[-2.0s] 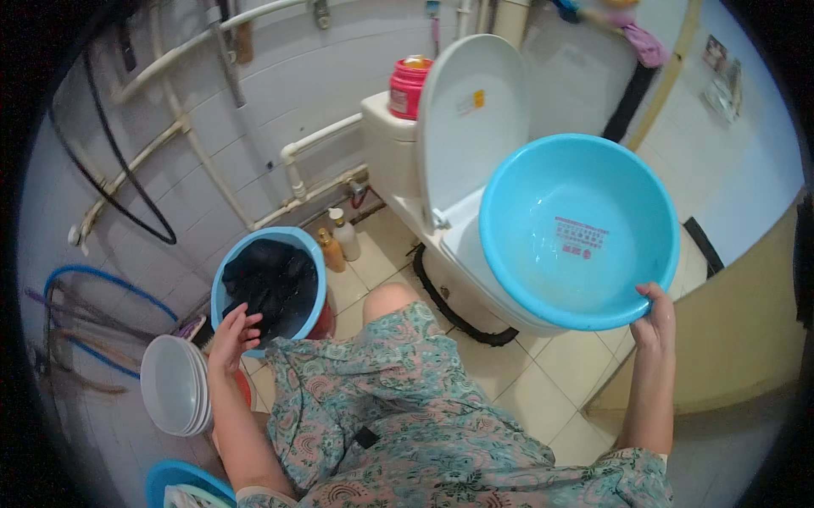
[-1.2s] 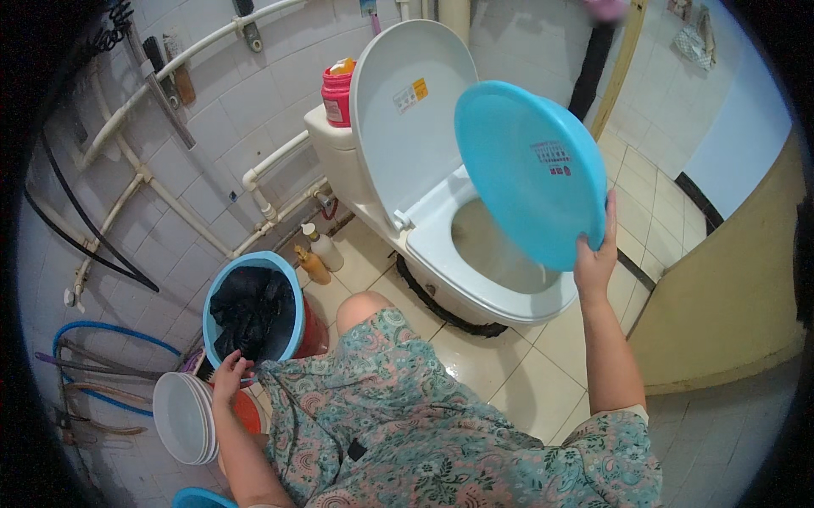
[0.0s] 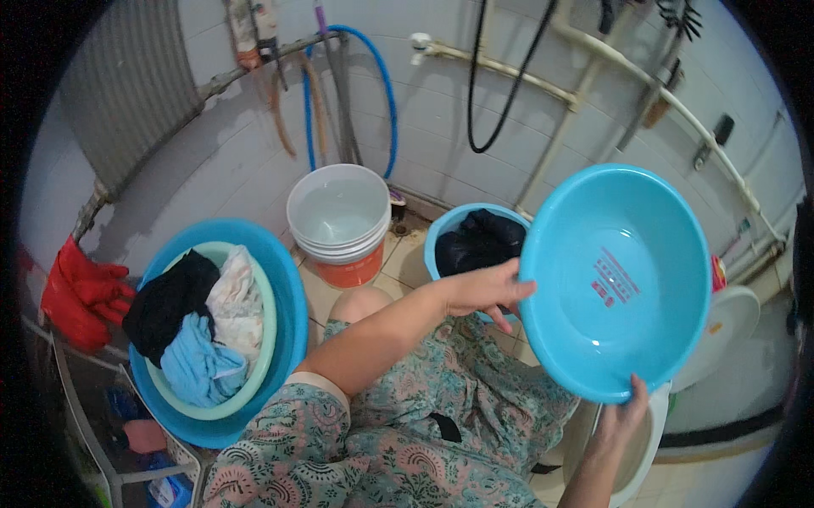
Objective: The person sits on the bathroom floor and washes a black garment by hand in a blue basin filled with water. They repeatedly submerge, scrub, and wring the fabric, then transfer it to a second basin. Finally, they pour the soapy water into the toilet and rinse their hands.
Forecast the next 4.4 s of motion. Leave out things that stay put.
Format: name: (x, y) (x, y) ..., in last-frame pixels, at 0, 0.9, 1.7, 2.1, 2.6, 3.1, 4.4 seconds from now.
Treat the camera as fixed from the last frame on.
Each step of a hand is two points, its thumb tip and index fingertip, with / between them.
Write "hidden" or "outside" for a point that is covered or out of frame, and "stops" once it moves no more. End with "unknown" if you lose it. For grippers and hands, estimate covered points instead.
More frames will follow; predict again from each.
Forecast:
blue plastic basin with red print: (614, 282) (337, 187) (339, 195) stops
wet black trousers: (478, 244) (478, 244) (478, 244) (478, 244) (486, 251) (484, 267) (488, 243)
left hand: (532, 283)/(535, 262) (353, 209)/(350, 213) (419, 228)/(420, 225) (472, 268)/(474, 257) (478, 295)/(476, 265) (455, 308)/(453, 290) (478, 237)/(469, 213)
right hand: (636, 375)/(640, 362) (497, 311)/(493, 301) (461, 387)/(457, 387) (489, 364)/(487, 351) (492, 281)/(509, 248) (473, 299)/(484, 287) (487, 246)/(512, 220)

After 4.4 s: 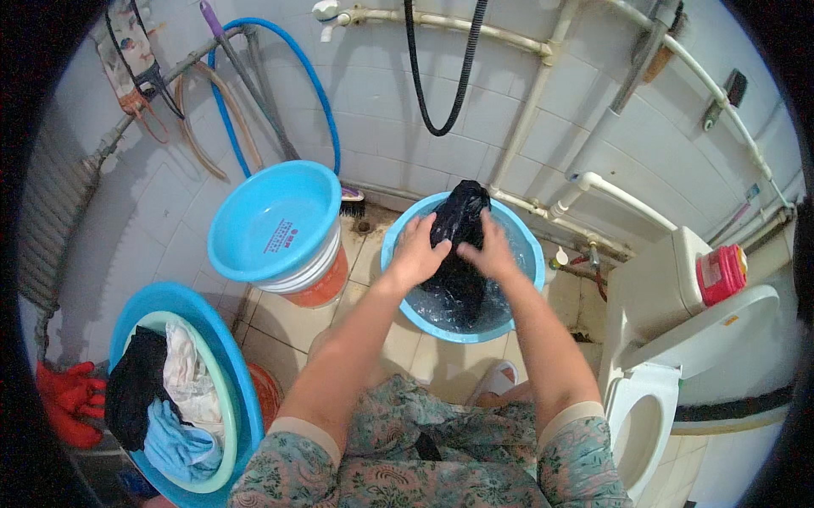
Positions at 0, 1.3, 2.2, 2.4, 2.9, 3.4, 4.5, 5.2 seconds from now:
wet black trousers: (459, 244) (460, 262) (463, 254) (468, 254) (483, 267) (482, 277) stops
left hand: (444, 244)/(430, 214) (417, 238)/(415, 226) (442, 286)/(446, 277) (441, 287)/(445, 255) (470, 238)/(472, 245) (468, 248)/(438, 221) (434, 230)/(426, 245) (412, 251)/(412, 219)
right hand: (459, 249)/(486, 210) (484, 260)/(486, 225) (467, 286)/(478, 265) (475, 305)/(489, 283) (470, 308)/(512, 271) (534, 262)/(515, 265) (547, 285)/(552, 271) (563, 283)/(564, 271)

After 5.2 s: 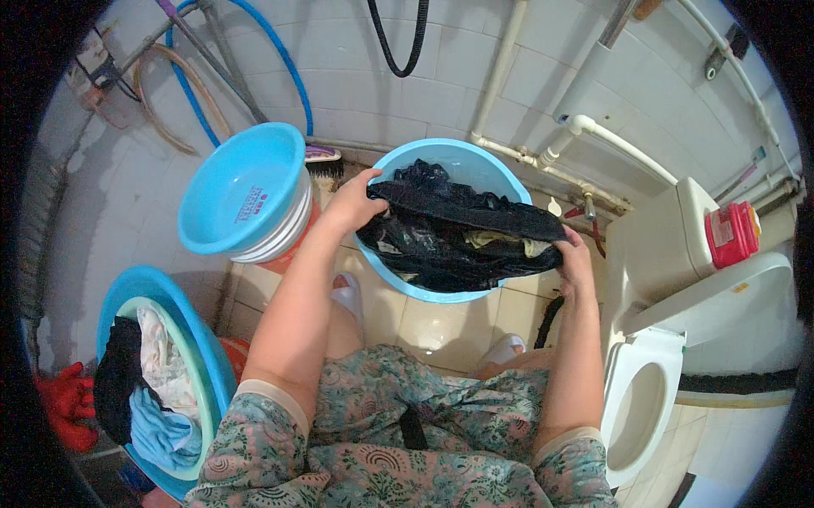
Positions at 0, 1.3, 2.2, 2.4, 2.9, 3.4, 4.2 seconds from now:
wet black trousers: (458, 235) (450, 222) (434, 218) (434, 215) (431, 194) (420, 89) (440, 223)
left hand: (380, 205)/(379, 171) (404, 192)/(409, 163) (448, 258)/(454, 225) (444, 249)/(449, 223) (405, 124)/(407, 119) outside (432, 227)/(453, 196)
right hand: (553, 235)/(555, 222) (536, 224)/(530, 210) (520, 252)/(522, 232) (521, 243)/(524, 227) (520, 244)/(520, 233) (521, 249)/(522, 240) (513, 264)/(518, 258)

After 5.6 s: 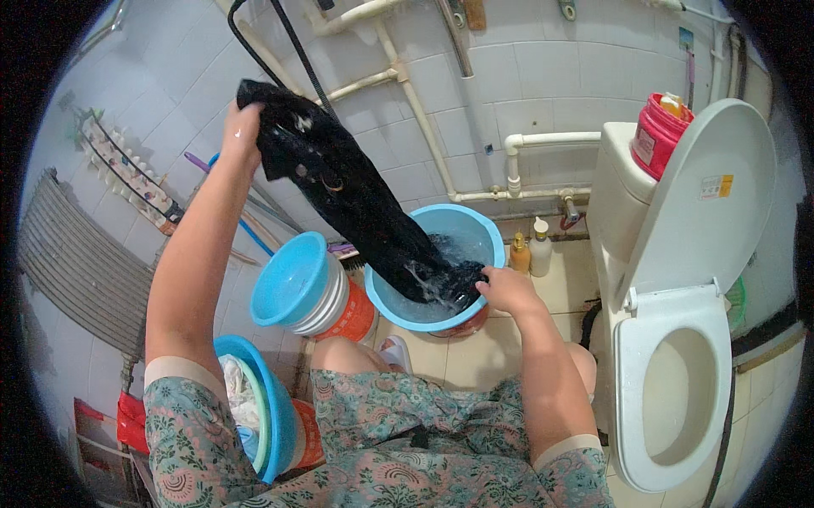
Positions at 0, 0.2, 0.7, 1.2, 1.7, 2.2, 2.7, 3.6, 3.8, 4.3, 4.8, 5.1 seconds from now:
wet black trousers: (350, 190) (350, 195) (431, 262) (432, 270) (437, 259) (407, 248) (416, 254) (432, 261) (415, 261) (400, 266) (391, 271) (405, 265)
left hand: (265, 101)/(269, 94) (277, 106)/(284, 101) (406, 251)/(408, 227) (454, 303)/(464, 274) (436, 286)/(450, 265) (374, 227)/(378, 216) (394, 240)/(391, 228) (402, 270)/(400, 244) (377, 254)/(374, 232) (364, 252)/(367, 247) (359, 254)/(369, 249) (420, 292)/(398, 231)
right hand: (479, 283)/(488, 278) (480, 286)/(487, 280) (481, 282)/(490, 279) (474, 292)/(480, 280) (469, 284)/(479, 281) (424, 288)/(439, 255) (435, 275)/(450, 244) (473, 235)/(476, 234) (458, 248)/(477, 233) (426, 280)/(426, 262) (424, 265)/(437, 263) (412, 271)/(415, 262)

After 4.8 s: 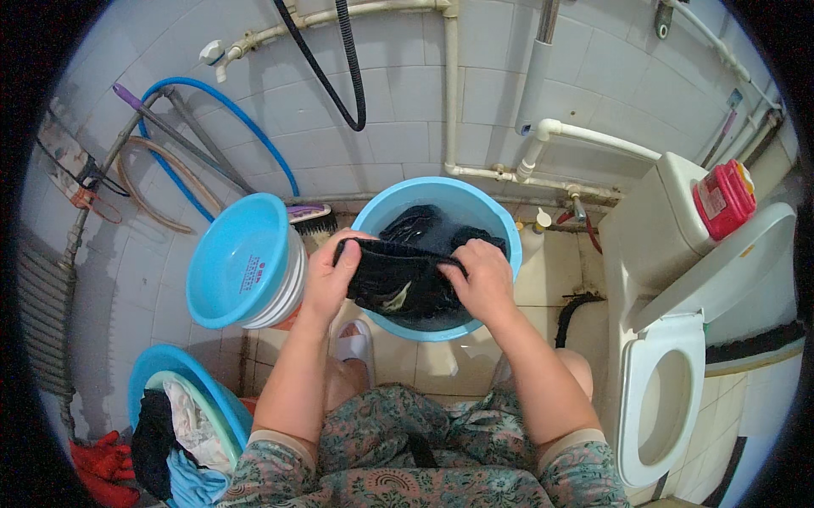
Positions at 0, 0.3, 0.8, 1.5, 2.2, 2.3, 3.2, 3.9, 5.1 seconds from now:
wet black trousers: (404, 276) (428, 269) (404, 270) (407, 272) (421, 275) (422, 275) (424, 276) (381, 288) (425, 266)
left hand: (366, 252)/(377, 243) (447, 308)/(423, 222) (359, 248)/(370, 231) (369, 233)/(394, 230) (401, 245)/(413, 239) (403, 247)/(412, 239) (395, 244)/(410, 243) (305, 261)/(335, 250) (442, 279)/(439, 244)
right hand: (444, 267)/(459, 265) (435, 278)/(439, 265) (447, 309)/(452, 245) (470, 260)/(465, 226) (437, 274)/(452, 276) (440, 274)/(452, 276) (463, 251)/(466, 250) (435, 313)/(440, 256) (463, 299)/(471, 277)

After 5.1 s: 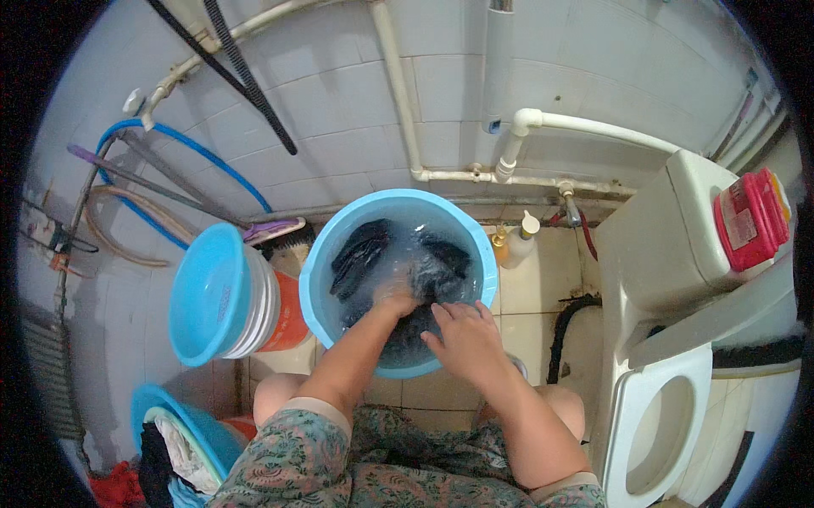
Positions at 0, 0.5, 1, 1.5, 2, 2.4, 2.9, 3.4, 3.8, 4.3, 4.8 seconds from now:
wet black trousers: (401, 282) (404, 279) (318, 237) (367, 248) (401, 268) (403, 274) (391, 272) (240, 123) (207, 128) (393, 288) (390, 291)
left hand: (420, 295)/(415, 257) (404, 280)/(383, 255) (231, 103)/(244, 104) (330, 183)/(320, 162) (399, 297)/(394, 250) (406, 276)/(409, 256) (364, 233)/(353, 209) unknown
right hand: (429, 333)/(440, 306) (432, 327)/(445, 311) (439, 322)/(452, 310) (462, 312)/(473, 301) (459, 323)/(471, 305) (456, 335)/(466, 311) (459, 315)/(469, 300) (394, 329)/(431, 247) (354, 287)/(366, 245) (438, 250)/(446, 220) (408, 304)/(390, 269)

